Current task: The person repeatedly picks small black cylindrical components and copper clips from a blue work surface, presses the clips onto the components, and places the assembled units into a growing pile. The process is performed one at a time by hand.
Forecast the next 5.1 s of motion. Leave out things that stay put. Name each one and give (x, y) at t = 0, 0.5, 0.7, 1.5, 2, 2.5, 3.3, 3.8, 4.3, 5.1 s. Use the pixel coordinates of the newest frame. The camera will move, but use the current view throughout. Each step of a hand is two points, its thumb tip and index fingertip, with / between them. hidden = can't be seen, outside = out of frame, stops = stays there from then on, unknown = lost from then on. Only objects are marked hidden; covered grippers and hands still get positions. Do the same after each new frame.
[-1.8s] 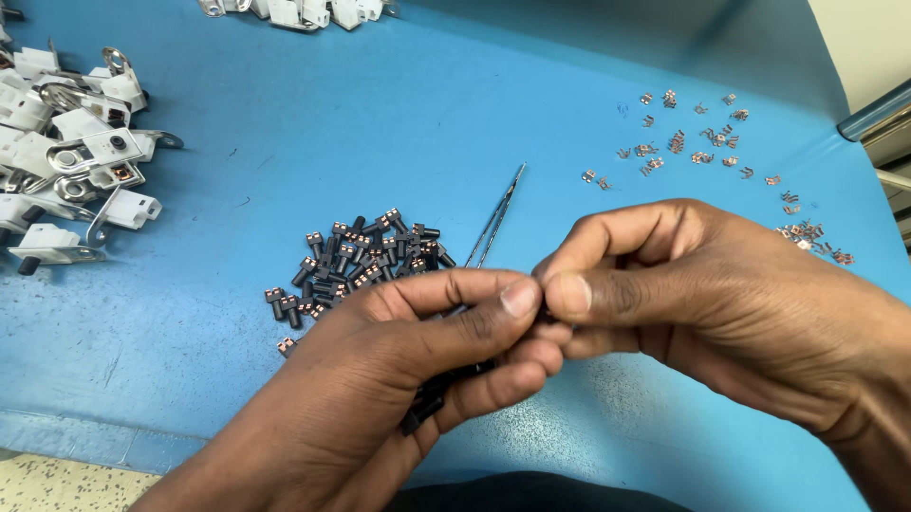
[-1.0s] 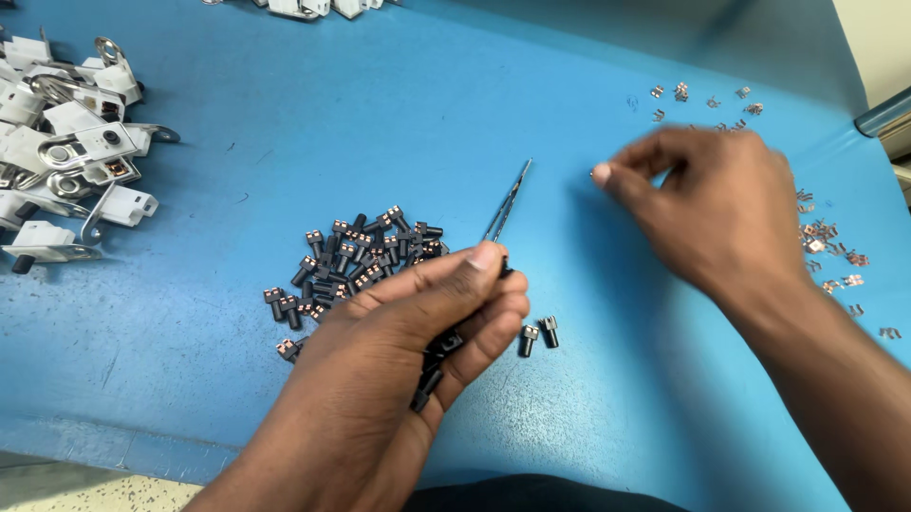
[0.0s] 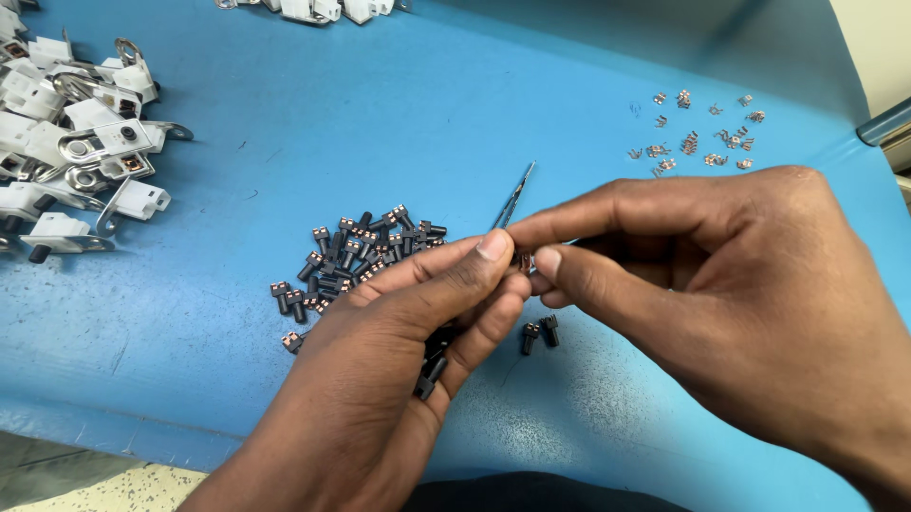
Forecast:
handful of black components: (434, 363) (434, 350) (440, 354) (404, 349) (414, 344) (425, 352) (438, 361) (451, 350) (377, 283) (443, 303)
black cylindrical component: (549, 331) (549, 331) (549, 331) (548, 328) (547, 326) (560, 329) (567, 338) stops
black cylindrical component: (515, 256) (511, 246) (519, 238) (458, 240) (473, 246) (489, 255) (518, 241) (521, 240) (528, 315) (528, 315)
left hand: (483, 248)/(507, 264) (476, 229)/(509, 238) (481, 235)/(520, 244) (427, 228)/(454, 242) (438, 238)/(466, 249) (462, 238)/(489, 253) (482, 246)/(514, 249) (486, 241)/(505, 234) (375, 215)/(403, 211) (445, 221)/(482, 224)
right hand: (550, 261)/(517, 233) (553, 271)/(532, 235) (571, 245)/(555, 229) (553, 329)/(543, 314) (551, 346)/(547, 330) (555, 348)/(552, 325) (549, 245)/(532, 219) (548, 268)/(531, 226) (584, 249)/(584, 231) (595, 247)/(579, 254)

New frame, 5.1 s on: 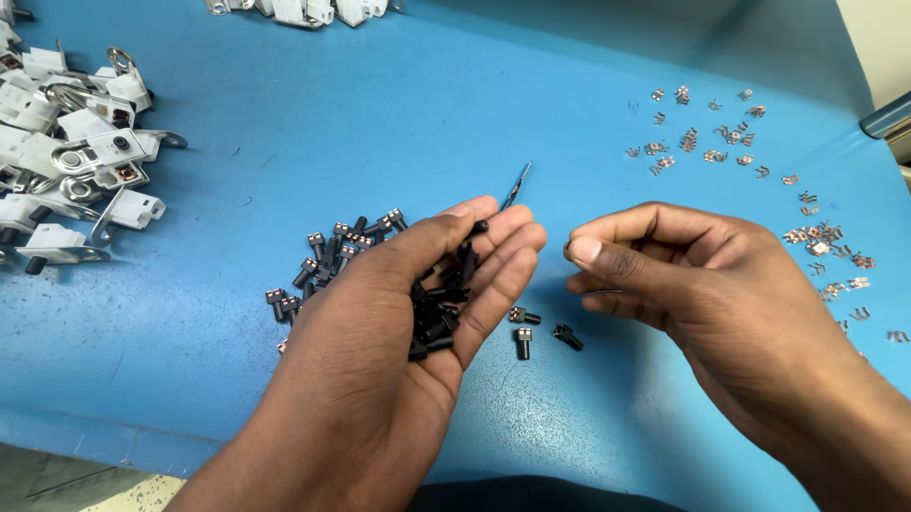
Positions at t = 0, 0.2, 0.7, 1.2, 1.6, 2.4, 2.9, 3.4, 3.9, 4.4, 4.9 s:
handful of black components: (438, 306) (439, 299) (454, 343) (431, 403) (430, 353) (446, 337) (450, 335) (458, 343) (466, 320) (456, 336) (464, 327)
black cylindrical component: hidden hidden (527, 239) (561, 327) (605, 288) (541, 362) stops
black cylindrical component: hidden hidden hidden hidden hidden (456, 266) (496, 262) (511, 260) (527, 210) (539, 228) (554, 211)
copper clip: (568, 252) (570, 235) (553, 208) hidden hidden hidden hidden hidden hidden hidden hidden
copper clip: hidden hidden hidden hidden hidden (607, 207) (596, 203) (580, 197) (553, 187) (537, 222) (568, 209)
left hand: (438, 224)/(477, 225) (426, 226)/(478, 215) (493, 229)/(541, 244) (527, 309)/(547, 329) (446, 246)/(486, 268) (421, 223)/(480, 258) (470, 227)/(506, 263) (480, 239)/(509, 245) (488, 222)/(532, 209) (493, 236)/(527, 221) (505, 226)/(537, 204)
right hand: (591, 247)/(575, 254) (597, 236)/(582, 240) (599, 201)/(563, 210) (577, 283)/(542, 304) (605, 275)/(602, 281) (617, 223)/(623, 207) (604, 225)/(617, 225) (597, 231)/(608, 209) (601, 172)/(555, 199) (555, 188)/(523, 231) (600, 175)/(557, 207)

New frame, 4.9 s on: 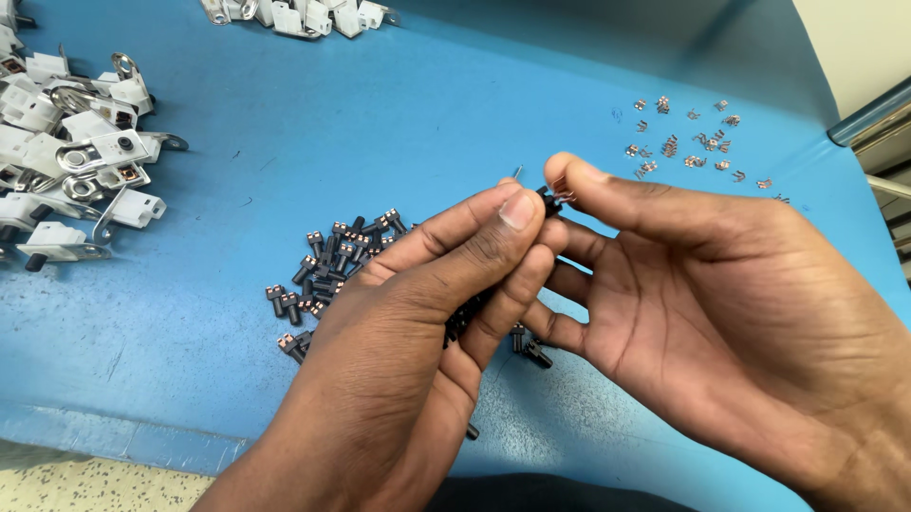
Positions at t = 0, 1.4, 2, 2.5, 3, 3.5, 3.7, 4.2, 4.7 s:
handful of black components: (464, 316) (459, 465) outside outside (314, 444) (508, 468) outside (453, 479) (446, 410)
black cylindrical component: (549, 202) (551, 348) hidden hidden hidden hidden hidden hidden hidden
black cylindrical component: hidden hidden hidden hidden hidden (628, 326) (690, 388) (562, 390) (583, 349)
copper clip: hidden hidden hidden hidden hidden (628, 298) (667, 355) (622, 348) (580, 341)
left hand: (503, 216)/(532, 199) (449, 387)/(474, 350) (613, 505)/(596, 490) (462, 443)/(478, 435) (366, 356)/(430, 349) (601, 368)/(628, 336) (677, 421)/(694, 384) (522, 392)/(556, 394) (464, 307)/(495, 329)
right hand: (592, 166)/(553, 196) (570, 370)/(551, 345) (753, 274)/(744, 227) (727, 204)/(731, 182) (684, 263)/(697, 257) (676, 294)/(644, 293) (723, 355)/(690, 360) (600, 379)/(585, 345) (659, 233)/(650, 205)

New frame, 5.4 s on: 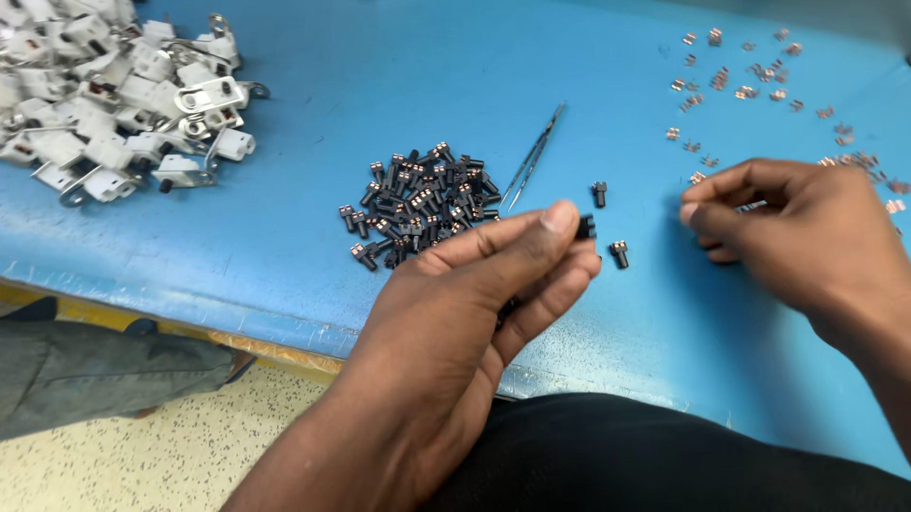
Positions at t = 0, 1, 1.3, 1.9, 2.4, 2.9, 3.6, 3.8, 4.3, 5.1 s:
handful of black components: (505, 310) (558, 291) (565, 306) (559, 271) (567, 269) (544, 318) (505, 276) (515, 277) (491, 276) (499, 324)
black cylindrical component: (585, 228) (643, 180) (628, 224) hidden hidden hidden hidden hidden hidden hidden
black cylindrical component: hidden hidden hidden (600, 207) (638, 231) (684, 260) (657, 261) stops
black cylindrical component: hidden hidden hidden hidden hidden hidden hidden (538, 232) (543, 202) (559, 213)
copper clip: (685, 208) (650, 165) hidden hidden hidden hidden hidden hidden hidden hidden
copper clip: hidden hidden hidden hidden hidden hidden hidden hidden (661, 178) (629, 176)
left hand: (551, 220)/(581, 235) (596, 176)/(638, 194) (602, 210)/(633, 240) (574, 169)/(600, 208) (619, 167)/(644, 193) (642, 246)/(668, 256) (503, 225)/(512, 228) (512, 219)/(526, 224) (525, 207)/(546, 202) (570, 219)/(600, 215)
right hand: (692, 206)/(693, 207) (672, 155)/(616, 187) (645, 194)/(622, 197) (697, 182)/(712, 180) (724, 149)/(686, 172) (694, 215)/(663, 248) (682, 226)/(687, 230) (688, 136)/(701, 121) (688, 169)/(667, 184) (655, 150)/(610, 180)

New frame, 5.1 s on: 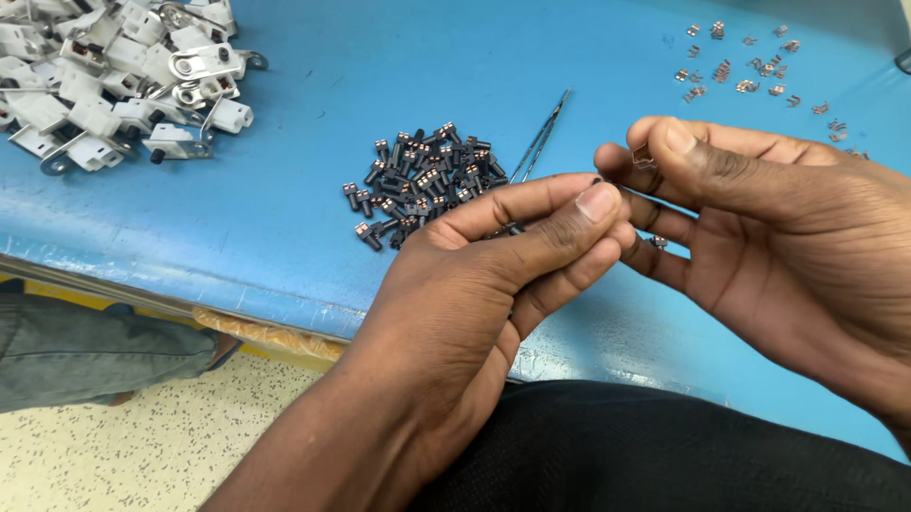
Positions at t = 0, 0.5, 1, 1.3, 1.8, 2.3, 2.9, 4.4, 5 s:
handful of black components: (508, 306) (479, 326) (511, 284) (507, 266) (514, 274) (536, 264) (533, 290) (548, 267) (531, 289)
black cylindrical component: (598, 182) (602, 233) (676, 216) (656, 256) stops
black cylindrical component: hidden hidden (536, 252) (548, 209) (583, 166) (634, 145) (657, 188) hidden hidden
black cylindrical component: hidden hidden hidden hidden hidden hidden hidden (616, 178) (583, 221)
copper clip: (643, 159) (600, 225) hidden hidden hidden hidden hidden hidden hidden
copper clip: hidden hidden (713, 151) (718, 146) (718, 110) (651, 134) hidden hidden hidden
copper clip: hidden hidden hidden hidden hidden hidden hidden (626, 172) (638, 188)
left hand: (586, 200)/(611, 199) (566, 234)/(597, 243) (521, 215)/(547, 224) (522, 177)/(548, 206) (554, 161)/(583, 173) (596, 146)/(611, 156) (559, 206)/(573, 218) (595, 141)/(623, 193) (562, 193)/(593, 238)
right hand: (672, 132)/(623, 163) (617, 185)/(580, 213) (675, 214)/(677, 208) (721, 161)/(732, 154) (740, 95)/(720, 118) (674, 115)/(622, 153) (669, 185)/(652, 190) (661, 156)/(622, 175) (619, 213)/(600, 196)

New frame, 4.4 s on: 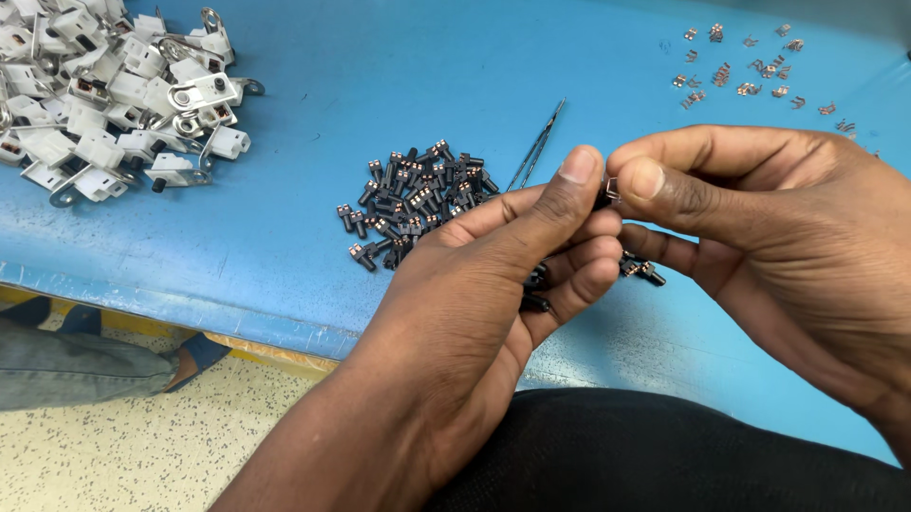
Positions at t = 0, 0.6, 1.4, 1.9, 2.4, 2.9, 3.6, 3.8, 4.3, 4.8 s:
handful of black components: (535, 287) (524, 305) (477, 274) (501, 267) (520, 279) (509, 280) (528, 281) (526, 268) (520, 236) (521, 238)
black cylindrical component: (604, 195) (574, 236) (644, 227) (644, 227) hidden hidden hidden hidden hidden hidden
black cylindrical component: hidden hidden (489, 228) (545, 189) (611, 188) (594, 182) (661, 239) (661, 239) (661, 239) hidden
black cylindrical component: hidden hidden hidden hidden hidden hidden hidden hidden (566, 255) (590, 219)
copper clip: (613, 189) (627, 204) (644, 221) (644, 221) hidden hidden hidden hidden hidden hidden
copper clip: hidden hidden (642, 151) (628, 152) (617, 184) (631, 199) (656, 228) (656, 228) hidden hidden
copper clip: hidden hidden hidden hidden hidden hidden hidden (659, 128) (664, 176) (621, 195)
left hand: (577, 161)/(610, 211) (551, 210)/(586, 252) (458, 205)/(494, 208) (517, 178)/(552, 206) (565, 187)/(597, 199) (561, 180)/(599, 187) (531, 185)/(561, 252) (532, 233)/(541, 242) (547, 221)/(576, 230) (568, 230)/(576, 219)
right hand: (648, 172)/(611, 190) (609, 229)/(591, 211) (745, 130)/(734, 120) (634, 155)/(641, 144) (655, 160)/(622, 166) (622, 176)/(592, 171) (667, 129)/(672, 112) (667, 138)/(675, 133) (689, 153)/(666, 173) (647, 171)/(609, 208)

